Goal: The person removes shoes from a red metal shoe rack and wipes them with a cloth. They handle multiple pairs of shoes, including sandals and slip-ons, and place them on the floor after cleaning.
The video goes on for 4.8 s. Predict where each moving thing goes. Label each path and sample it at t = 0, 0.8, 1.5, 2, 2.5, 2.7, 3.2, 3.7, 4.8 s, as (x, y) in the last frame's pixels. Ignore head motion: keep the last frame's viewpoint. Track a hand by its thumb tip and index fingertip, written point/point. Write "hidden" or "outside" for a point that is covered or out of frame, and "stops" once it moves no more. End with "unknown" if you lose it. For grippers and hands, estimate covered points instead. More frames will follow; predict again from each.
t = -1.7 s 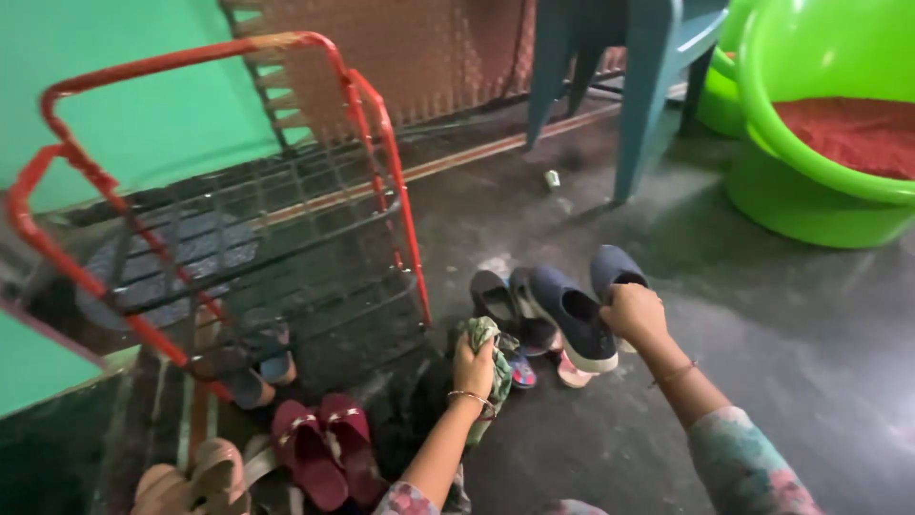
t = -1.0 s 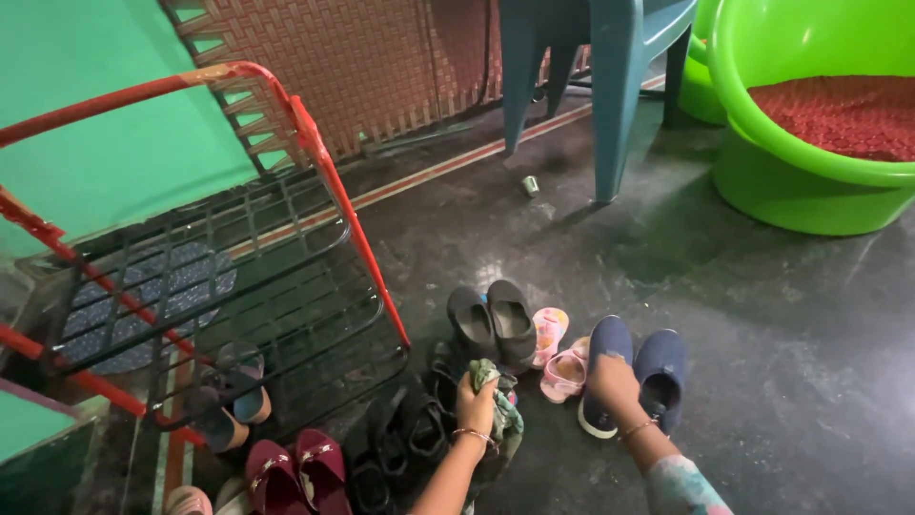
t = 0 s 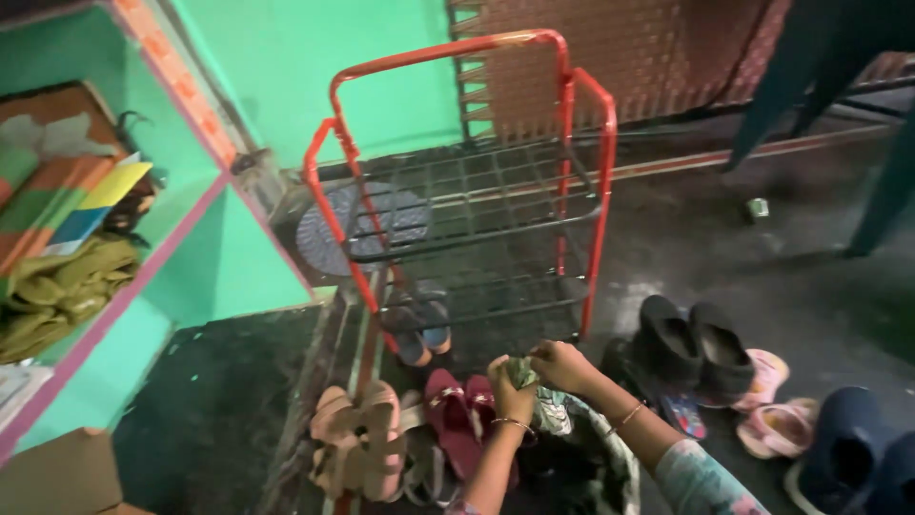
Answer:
pair of light blue strappy sandals: (417, 323) (417, 323) (415, 314) (432, 323) (478, 330) (495, 361) (527, 375) (700, 346) outside
green patterned cloth: (565, 422) (461, 411) (447, 411) (455, 414) (492, 430) (508, 434) (528, 457) (570, 419) (734, 447)
left hand: (537, 377)/(507, 356) (426, 387)/(403, 377) (428, 390)/(422, 379) (427, 393)/(422, 381) (424, 394)/(418, 383) (431, 392)/(421, 383) (460, 369)/(458, 366) (586, 341)/(589, 336) (765, 414)/(757, 404)
right hand: (530, 362)/(532, 357) (445, 359)/(453, 356) (422, 317)/(430, 304) (447, 316)/(453, 317) (489, 321)/(503, 323) (512, 346)/(524, 348) (577, 352)/(570, 339) (748, 333)/(741, 329) outside

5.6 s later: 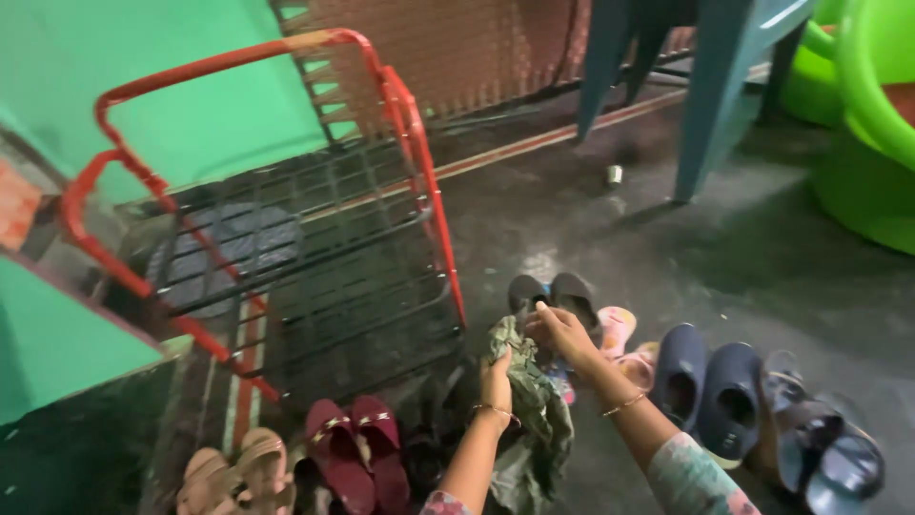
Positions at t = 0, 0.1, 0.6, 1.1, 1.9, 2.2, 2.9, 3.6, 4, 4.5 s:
green patterned cloth: (529, 408) (520, 411) (448, 392) (405, 422) (454, 405) (450, 417) (447, 420) (443, 417) (435, 408) (409, 429)
maroon sandal with gold buckle: (337, 455) (337, 455) (337, 455) (337, 455) (337, 455) (337, 455) (337, 455) (352, 435) (330, 420) (342, 362)
left hand: (508, 346)/(510, 329) (499, 362)/(488, 319) (383, 384)/(381, 368) (341, 389)/(345, 385) (405, 401)/(403, 398) (382, 419)/(374, 415) (314, 453)/(312, 455) (339, 448)/(330, 452) (339, 432)/(362, 399) (314, 382)/(358, 361)
right hand: (540, 306)/(529, 318) (519, 308)/(515, 331) (438, 293)/(424, 295) (398, 357)/(373, 361) (475, 356)/(469, 353) (468, 361)/(459, 356) (461, 371)/(448, 367) (456, 373)/(444, 371) (458, 354)/(438, 355) (420, 422)/(388, 396)

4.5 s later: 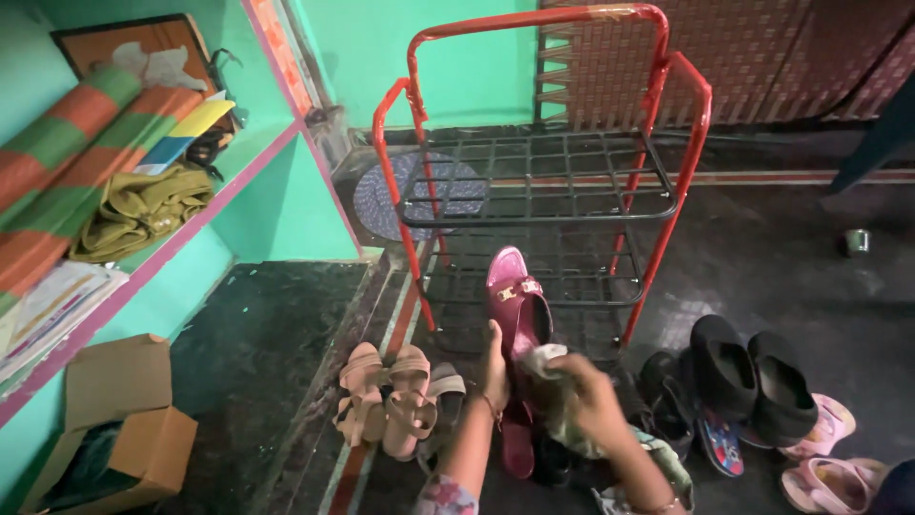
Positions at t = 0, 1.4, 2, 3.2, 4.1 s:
green patterned cloth: (565, 401) (603, 434) (623, 404) (620, 425) (636, 456)
maroon sandal with gold buckle: (516, 315) (491, 291) (565, 370) (578, 377) (591, 332)
left hand: (487, 322)/(523, 320) (459, 294)/(490, 287) (560, 393)/(551, 338) (557, 403)/(561, 349) (581, 378)/(562, 316)
right hand: (577, 400)/(555, 363) (544, 399)/(536, 379) (653, 348)/(661, 339) (653, 366)/(639, 350) (589, 373)/(575, 353)

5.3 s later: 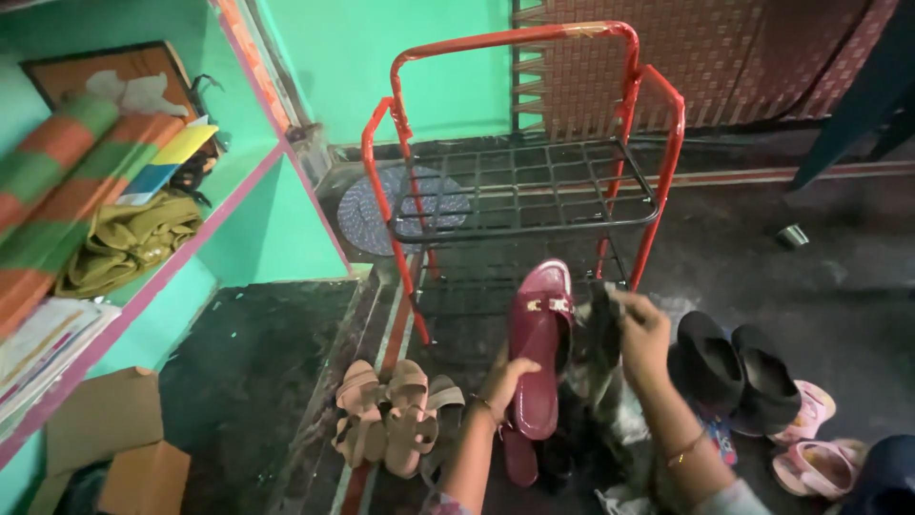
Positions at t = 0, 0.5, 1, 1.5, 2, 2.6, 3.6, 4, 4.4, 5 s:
green patterned cloth: (606, 379) (558, 425) (570, 427) (581, 454) (553, 388) (571, 387) (566, 394) (545, 418) (552, 413) (561, 432)
maroon sandal with gold buckle: (539, 346) (500, 337) (505, 355) (510, 375) (522, 370) (539, 372) (482, 361) (487, 362) (479, 362) (478, 357)
red metal shoe rack: (519, 193) (519, 193) (519, 193) (519, 193) (519, 193) (519, 193) (519, 193) (522, 207) (527, 220) (522, 221)
left hand: (532, 365)/(534, 341) (494, 353)/(513, 356) (494, 371)/(523, 368) (507, 390)/(524, 389) (526, 403)/(505, 360) (543, 400)/(528, 361) (484, 388)/(470, 355) (487, 388)/(476, 356) (480, 383)/(472, 356) (480, 378)/(470, 351)
right hand: (619, 313)/(612, 301) (541, 370)/(526, 356) (541, 331)/(538, 319) (564, 340)/(563, 337) (560, 358)/(550, 350) (567, 378)/(559, 350) (520, 322)/(511, 294) (515, 327)/(517, 329) (517, 346)/(519, 344) (523, 357)/(519, 349)

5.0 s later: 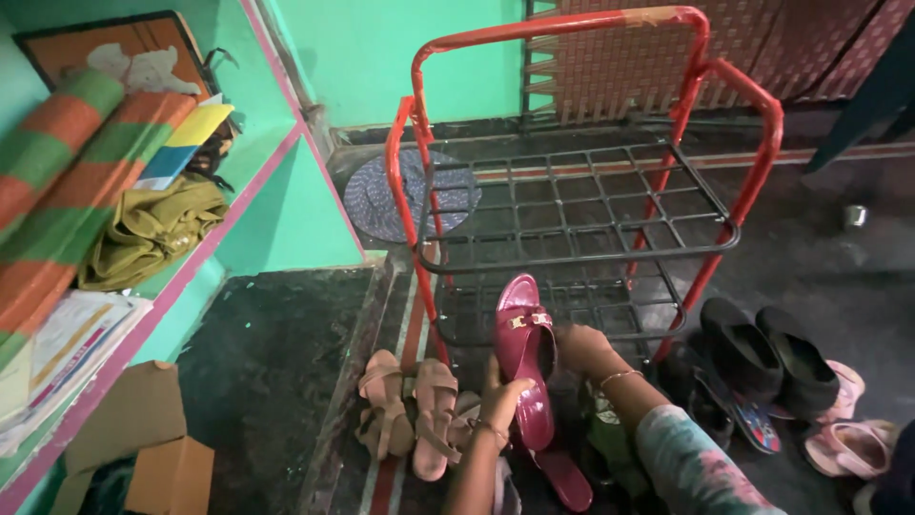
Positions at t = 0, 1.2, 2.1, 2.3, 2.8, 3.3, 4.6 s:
green patterned cloth: (608, 429) (623, 416) (654, 442) (652, 432) (668, 439) (661, 437) (623, 472)
maroon sandal with gold buckle: (525, 358) (545, 365) (570, 372) (571, 367) (592, 370) (580, 369) (505, 340)
left hand: (529, 380)/(515, 350) (548, 383)/(533, 350) (574, 385)/(551, 345) (575, 392)/(553, 349) (595, 394)/(581, 358) (579, 383)/(569, 359) (500, 344)/(531, 346)
right hand: (565, 353)/(558, 344) (556, 258)/(569, 254) (588, 315)/(569, 304) (620, 304)/(603, 292) (640, 314)/(616, 280) (646, 320)/(628, 310) (580, 407)/(559, 402)

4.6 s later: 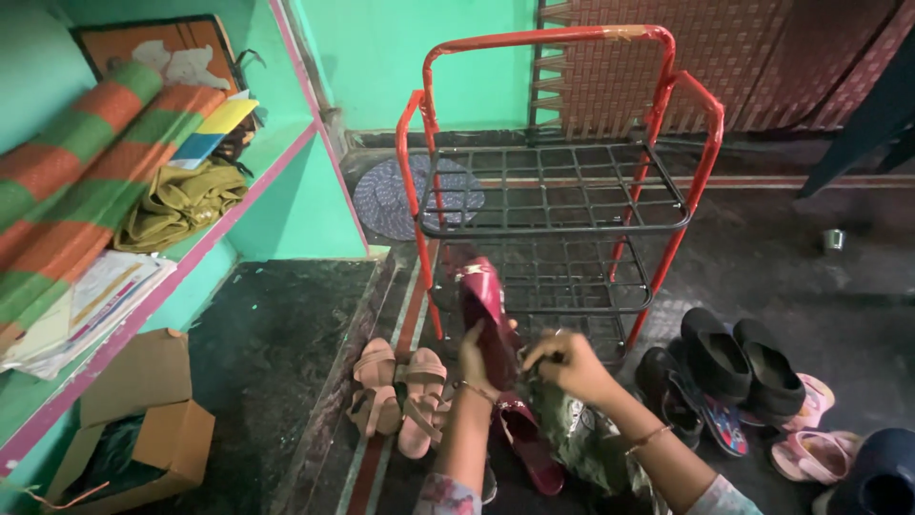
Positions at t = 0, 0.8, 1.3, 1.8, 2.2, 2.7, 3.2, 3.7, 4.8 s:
green patterned cloth: (579, 429) (594, 405) (583, 407) (587, 427) (581, 412) (597, 394) (571, 385) (568, 367) (561, 383)
maroon sandal with gold buckle: (486, 318) (543, 332) (535, 335) (513, 321) (543, 340) (556, 337) (533, 329) stops
left hand: (482, 321)/(509, 324) (563, 370)/(542, 317) (541, 354)/(533, 326) (475, 324)/(513, 308) (521, 338)/(538, 329) (541, 364)/(541, 327) (516, 347)/(523, 331) (516, 348)/(521, 319) (512, 347)/(522, 317)
right hand: (546, 373)/(528, 368) (564, 278)/(550, 261) (533, 320)/(520, 311) (533, 377)/(521, 375) (541, 326)/(529, 317) (583, 274)/(570, 261) (552, 313)/(530, 300) (550, 295)/(532, 285) (552, 293)/(534, 280)

